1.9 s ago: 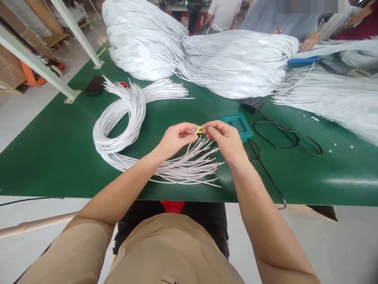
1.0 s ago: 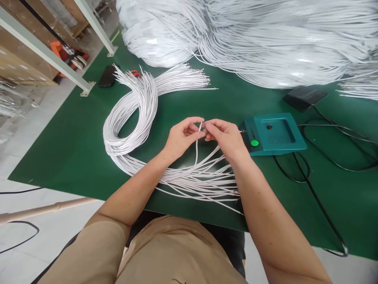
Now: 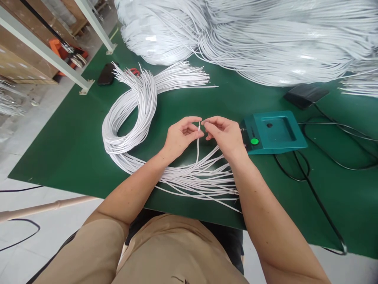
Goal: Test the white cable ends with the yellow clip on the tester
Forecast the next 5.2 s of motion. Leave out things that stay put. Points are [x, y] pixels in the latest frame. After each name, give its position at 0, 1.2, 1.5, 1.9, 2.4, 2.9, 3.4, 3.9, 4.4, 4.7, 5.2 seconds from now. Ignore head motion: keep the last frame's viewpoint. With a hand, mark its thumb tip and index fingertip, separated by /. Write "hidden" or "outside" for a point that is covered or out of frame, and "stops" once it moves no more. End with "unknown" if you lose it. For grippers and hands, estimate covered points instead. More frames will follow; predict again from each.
left hand: [204, 134]/[201, 121] [203, 134]/[202, 123] [204, 135]/[203, 124] [204, 135]/[202, 124] [202, 134]/[202, 122] [203, 135]/[203, 125] [202, 134]/[201, 123] [204, 136]/[202, 123] [203, 137]/[204, 124] [205, 135]/[205, 125] [208, 135]/[207, 126]
right hand: [205, 125]/[203, 125] [205, 125]/[203, 126] [202, 128]/[202, 129] [204, 129]/[202, 131] [204, 127]/[200, 126] [206, 130]/[206, 132] [203, 128]/[201, 128] [204, 130]/[201, 131] [207, 125]/[203, 130] [209, 127]/[205, 132] [226, 131]/[220, 129]

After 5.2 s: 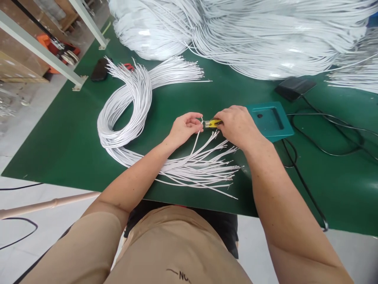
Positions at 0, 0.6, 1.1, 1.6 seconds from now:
right hand: [220, 123]/[215, 122] [222, 123]/[219, 123] [235, 112]/[242, 98] [184, 152]/[184, 153]

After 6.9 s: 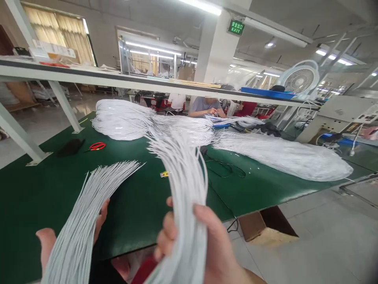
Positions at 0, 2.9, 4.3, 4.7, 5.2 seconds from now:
white cable bundle: hidden hidden [117, 113] [110, 175] [84, 207]
left hand: [65, 218]/[95, 194] [118, 106]/[118, 97] [122, 118]/[121, 114] [106, 174]/[113, 171] [60, 188]/[61, 183]

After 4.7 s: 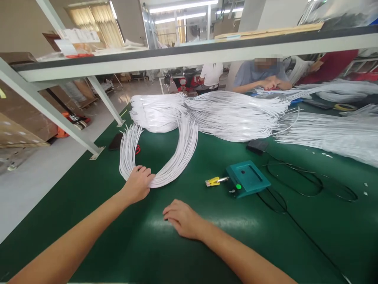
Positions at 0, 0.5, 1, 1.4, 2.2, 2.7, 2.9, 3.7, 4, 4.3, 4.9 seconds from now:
white cable bundle: [151, 181] [122, 222] [107, 218] [97, 259] [118, 247] [116, 248] [121, 244] [122, 202] stops
red-handled scissors: [138, 149] [138, 149] [138, 149] [138, 149] [138, 149] [138, 149] [138, 149] [138, 149] [121, 161] [125, 159] [142, 138]
left hand: [146, 184]/[152, 179] [107, 202]/[109, 192] [77, 185]/[111, 177] [96, 151]/[127, 153] [154, 176]/[144, 156] [155, 162]/[147, 146] [158, 158]/[148, 146] [132, 147]/[127, 142] [127, 166]/[124, 162] [132, 162]/[128, 160] [124, 142]/[111, 137]
right hand: [169, 218]/[164, 221] [130, 233]/[133, 216] [103, 239]/[116, 219] [107, 272]/[112, 235] [149, 255]/[154, 221] [152, 261]/[147, 223] [163, 247]/[162, 212] [162, 229]/[163, 205] [162, 228]/[162, 203] [163, 226]/[164, 203] [164, 221]/[163, 203]

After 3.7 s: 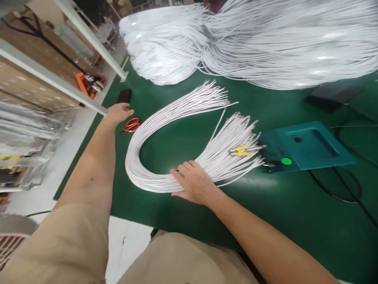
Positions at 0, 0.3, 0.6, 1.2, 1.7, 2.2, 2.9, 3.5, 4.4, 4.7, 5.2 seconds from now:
red-handled scissors: [131, 125] [130, 124] [134, 121] [149, 96] stops
black smartphone: [124, 97] [124, 97] [124, 97] [125, 96] [127, 94] [126, 97] [156, 120] [158, 132] [166, 139] stops
left hand: [137, 107]/[132, 102] [136, 129]/[134, 125] [141, 125]/[139, 123] [132, 102]/[118, 97] [133, 97]/[121, 94] [132, 105]/[114, 91] [164, 131]/[144, 115] [142, 122]/[165, 119] [154, 126]/[171, 122] stops
right hand: [172, 195]/[173, 172] [172, 193]/[172, 170] [173, 191]/[173, 170] [173, 187]/[173, 170] [172, 182]/[174, 169] [174, 188]/[174, 171] [167, 138]/[166, 131] [165, 144]/[167, 141] [164, 152]/[171, 139] [165, 152]/[172, 140] [176, 134]/[173, 136]

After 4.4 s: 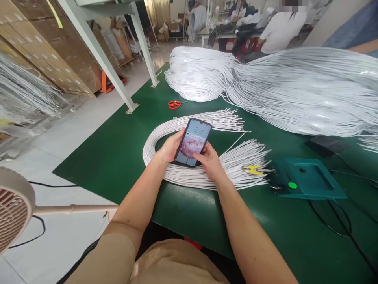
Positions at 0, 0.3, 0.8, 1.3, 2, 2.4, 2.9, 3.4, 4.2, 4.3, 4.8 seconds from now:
black smartphone: [193, 143] [193, 143] [194, 143] [198, 143] [188, 142] [190, 141] [191, 139] [193, 140] [202, 146] [201, 146] [194, 140]
left hand: [185, 129]/[200, 130] [185, 130]/[199, 130] [185, 129]/[197, 130] [190, 130]/[204, 134] [184, 128]/[198, 134] [185, 128]/[200, 133] [184, 127]/[200, 130] [184, 127]/[200, 128] [193, 134]/[210, 139] [192, 134]/[209, 139] [184, 128]/[201, 130]
right hand: [193, 153]/[197, 144] [192, 153]/[198, 145] [207, 140]/[198, 142] [193, 147]/[204, 138] [196, 152]/[198, 136] [193, 152]/[200, 135] [209, 139]/[200, 137] [210, 145]/[219, 130] [206, 147]/[215, 127] [205, 147]/[212, 129] [200, 151]/[202, 135]

